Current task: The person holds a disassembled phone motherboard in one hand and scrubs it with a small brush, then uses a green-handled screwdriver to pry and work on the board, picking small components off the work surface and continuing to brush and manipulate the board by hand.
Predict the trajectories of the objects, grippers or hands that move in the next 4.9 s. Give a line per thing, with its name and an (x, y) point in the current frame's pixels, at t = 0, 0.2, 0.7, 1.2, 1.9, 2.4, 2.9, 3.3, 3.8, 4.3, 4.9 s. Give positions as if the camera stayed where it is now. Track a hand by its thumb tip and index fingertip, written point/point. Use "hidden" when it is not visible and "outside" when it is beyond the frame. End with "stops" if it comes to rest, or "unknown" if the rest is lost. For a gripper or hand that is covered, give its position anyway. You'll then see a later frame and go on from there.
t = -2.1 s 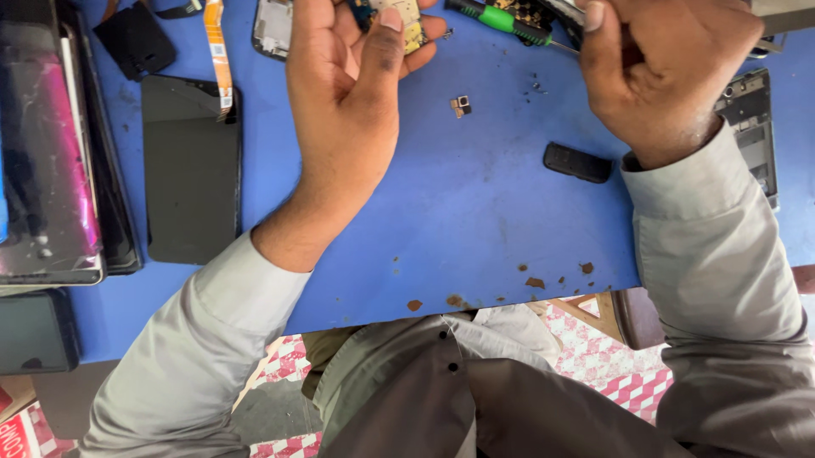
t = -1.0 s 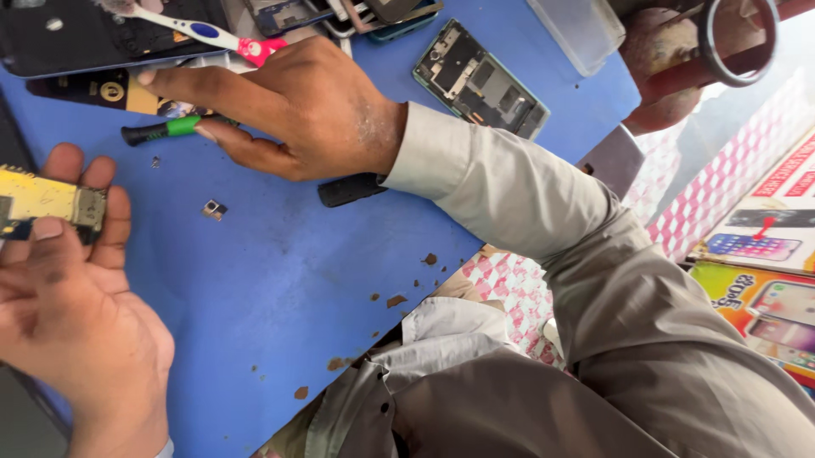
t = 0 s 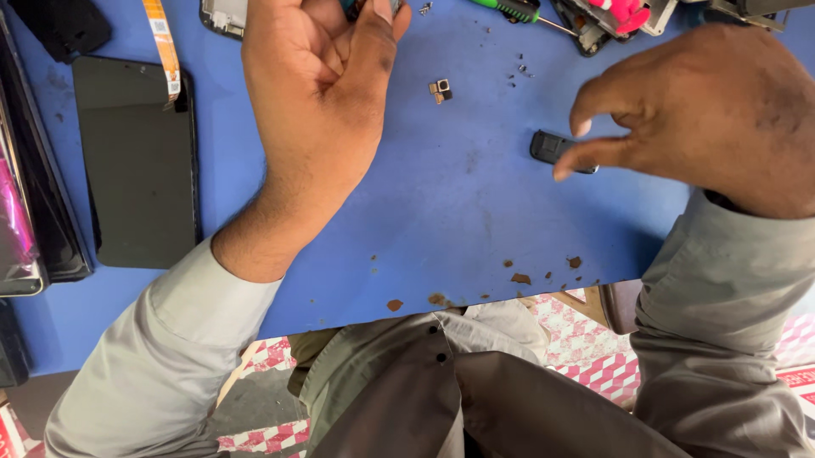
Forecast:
phone motherboard: (363, 5) (357, 6) (371, 4) outside outside outside outside (369, 1) outside outside (413, 5)
small black plastic cover: (560, 150) (560, 150) (544, 129) (494, 45) (464, 29) (465, 26) (563, 1) (567, 0) (444, 108) (416, 167) (404, 170)
left hand: outside outside/(358, 9) (383, 6)/outside (390, 7)/outside (393, 10)/outside (391, 11)/outside (374, 8)/outside (356, 1)/outside outside outside outside
right hand: (570, 175)/(585, 123) (556, 181)/(582, 128) (549, 158)/(559, 102) (512, 76)/(532, 43) (527, 66)/(538, 29) (538, 46)/(527, 25) (616, 3)/(599, 21) (620, 10)/(603, 20) (495, 110)/(507, 94) (479, 155)/(479, 144) (461, 141)/(468, 124)

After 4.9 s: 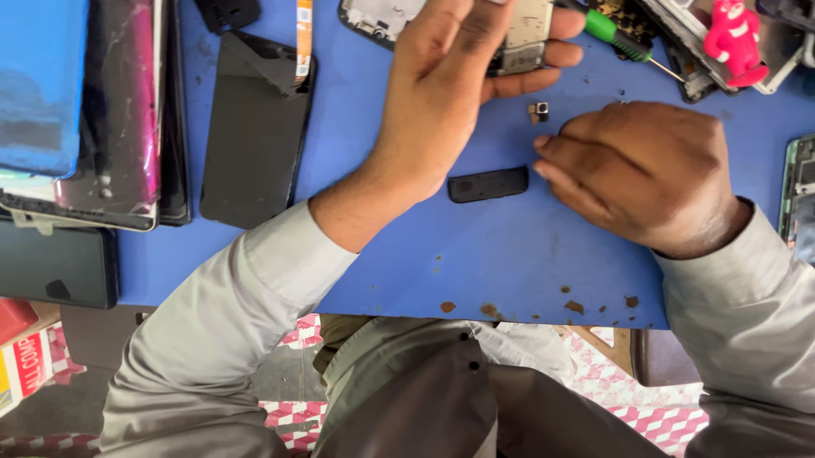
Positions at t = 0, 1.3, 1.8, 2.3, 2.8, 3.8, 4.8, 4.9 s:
phone motherboard: (522, 28) (546, 26) (524, 34) (564, 21) (572, 17) (569, 25) (520, 40) (518, 40)
left hand: outside outside/(559, 9) (482, 4)/outside (522, 5)/outside (527, 4)/outside (523, 2)/outside (474, 4)/(532, 17) (473, 2)/(528, 24)
right hand: (535, 163)/(547, 148) outside/(549, 426) outside/(520, 414) (515, 452)/(542, 421) outside/(555, 420) outside/(567, 414) outside/(550, 451) outside/(542, 448)

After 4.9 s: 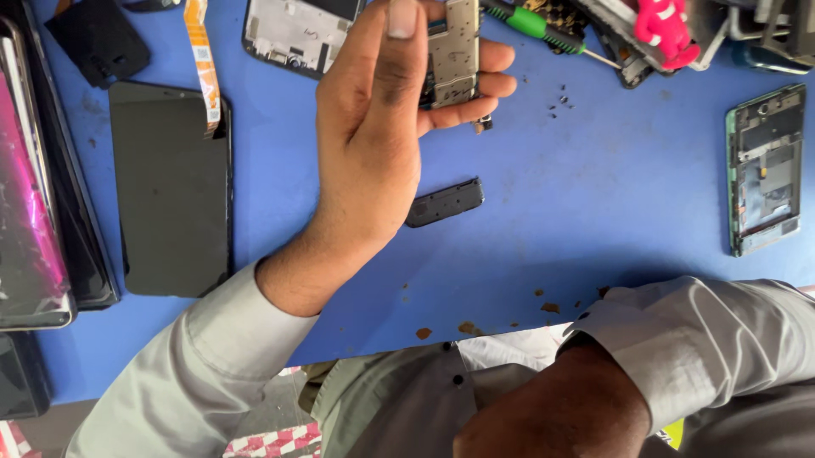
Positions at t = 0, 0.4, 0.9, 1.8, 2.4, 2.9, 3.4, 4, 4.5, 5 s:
phone motherboard: (452, 51) (442, 51) (459, 62) (465, 52) (456, 47) (444, 19) (433, 15) (440, 24) (459, 21) (456, 12)
green-handled screwdriver: (534, 24) (534, 24) (534, 24) (534, 24) (534, 24) (534, 24) (532, 20) outside (598, 136) (563, 155)
left hand: (394, 21)/(460, 30) outside/(449, 24) (404, 33)/(461, 29) (405, 26)/(474, 7) (397, 23)/(468, 15) outside outside/(435, 0) (413, 28)/outside (436, 28)/outside (434, 26)/outside
right hand: outside/(548, 453) outside/(495, 436) outside outside/(557, 457) outside/(522, 455) (574, 55)/(578, 46) (556, 63)/(563, 27) (608, 37)/(616, 27) (560, 98)/(593, 86) (531, 127)/(571, 121)

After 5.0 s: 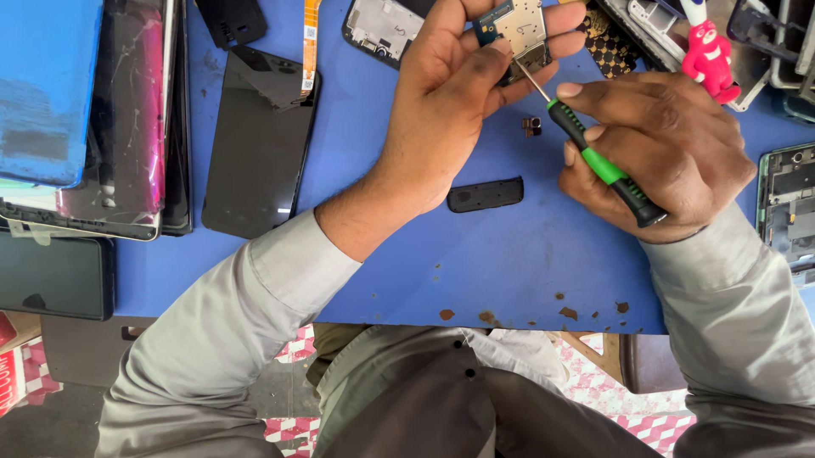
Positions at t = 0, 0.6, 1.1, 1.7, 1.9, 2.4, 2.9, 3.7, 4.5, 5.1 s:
phone motherboard: (517, 32) (522, 28) (514, 29) (508, 29) (485, 30) (359, 31) (352, 18) (349, 7) (352, 1) (497, 37)
green-handled screwdriver: (599, 160) (608, 160) (614, 161) (605, 164) (593, 165) (475, 137) (460, 133) (468, 141) (490, 148) (631, 153)
left hand: (496, 42)/(519, 14) (502, 44)/(523, 20) (496, 44)/(522, 9) (489, 45)/(511, 5) (471, 52)/(478, 11) (340, 15)/(363, 13) (333, 12)/(363, 10) (332, 13)/(345, 14) (351, 7)/(354, 7) (508, 47)/(506, 15)
right hand: (570, 141)/(609, 135) (575, 136)/(622, 129) (574, 139)/(620, 138) (565, 142)/(610, 139) (543, 147)/(566, 128) (463, 117)/(460, 80) (442, 130)/(457, 92) (453, 118)/(467, 80) (464, 130)/(476, 92) (593, 143)/(593, 112)

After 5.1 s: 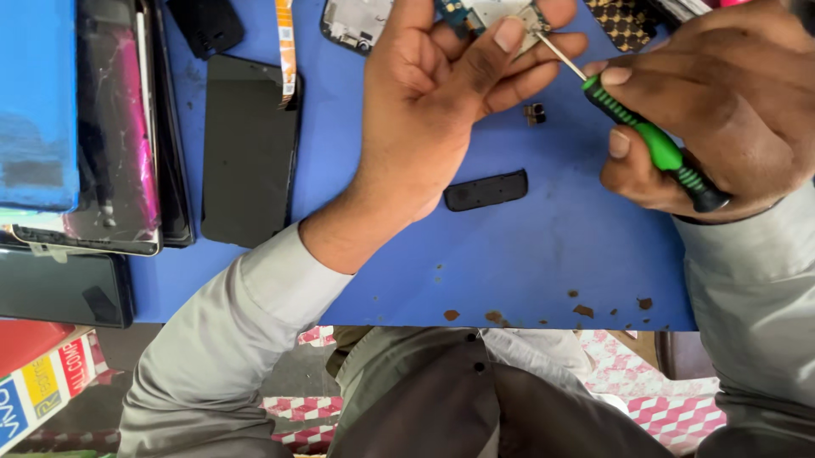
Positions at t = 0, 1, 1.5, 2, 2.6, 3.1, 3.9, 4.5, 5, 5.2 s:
phone motherboard: (494, 15) (515, 15) stops
green-handled screwdriver: (649, 137) (647, 149) (651, 147) (668, 141) (655, 149) (659, 154) (652, 159) (670, 152) (655, 158) (659, 154)
left hand: (506, 26)/outside (508, 19)/outside (510, 14)/outside (512, 15)/(527, 1) (513, 16)/outside (508, 23)/(521, 15) stops
right hand: (610, 124)/(607, 90) (620, 128)/(625, 93) (623, 127)/(622, 96) (632, 121)/(631, 89) (621, 125)/(625, 93) (622, 129)/(626, 102) (619, 130)/(623, 102) (630, 126)/(625, 98) (621, 129)/(623, 103) (620, 126)/(625, 100)

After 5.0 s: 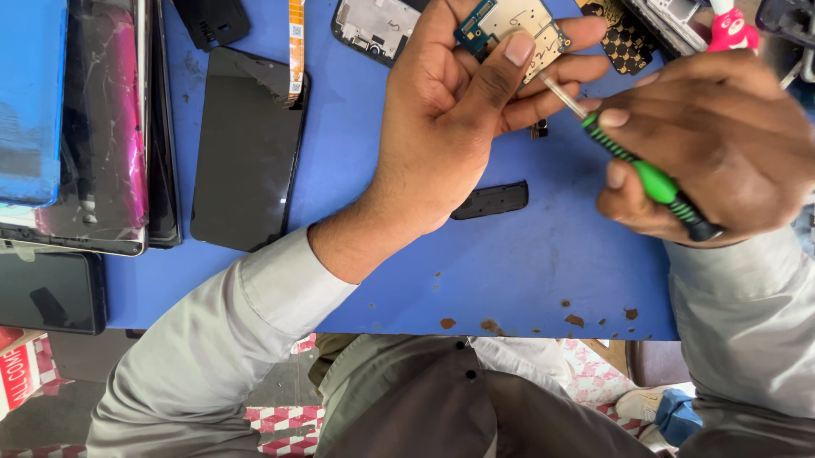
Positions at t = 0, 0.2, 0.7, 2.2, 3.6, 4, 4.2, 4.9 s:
green-handled screwdriver: (647, 176) (650, 172) (642, 176) (667, 169) (654, 177) (664, 171) (660, 174) (650, 177)

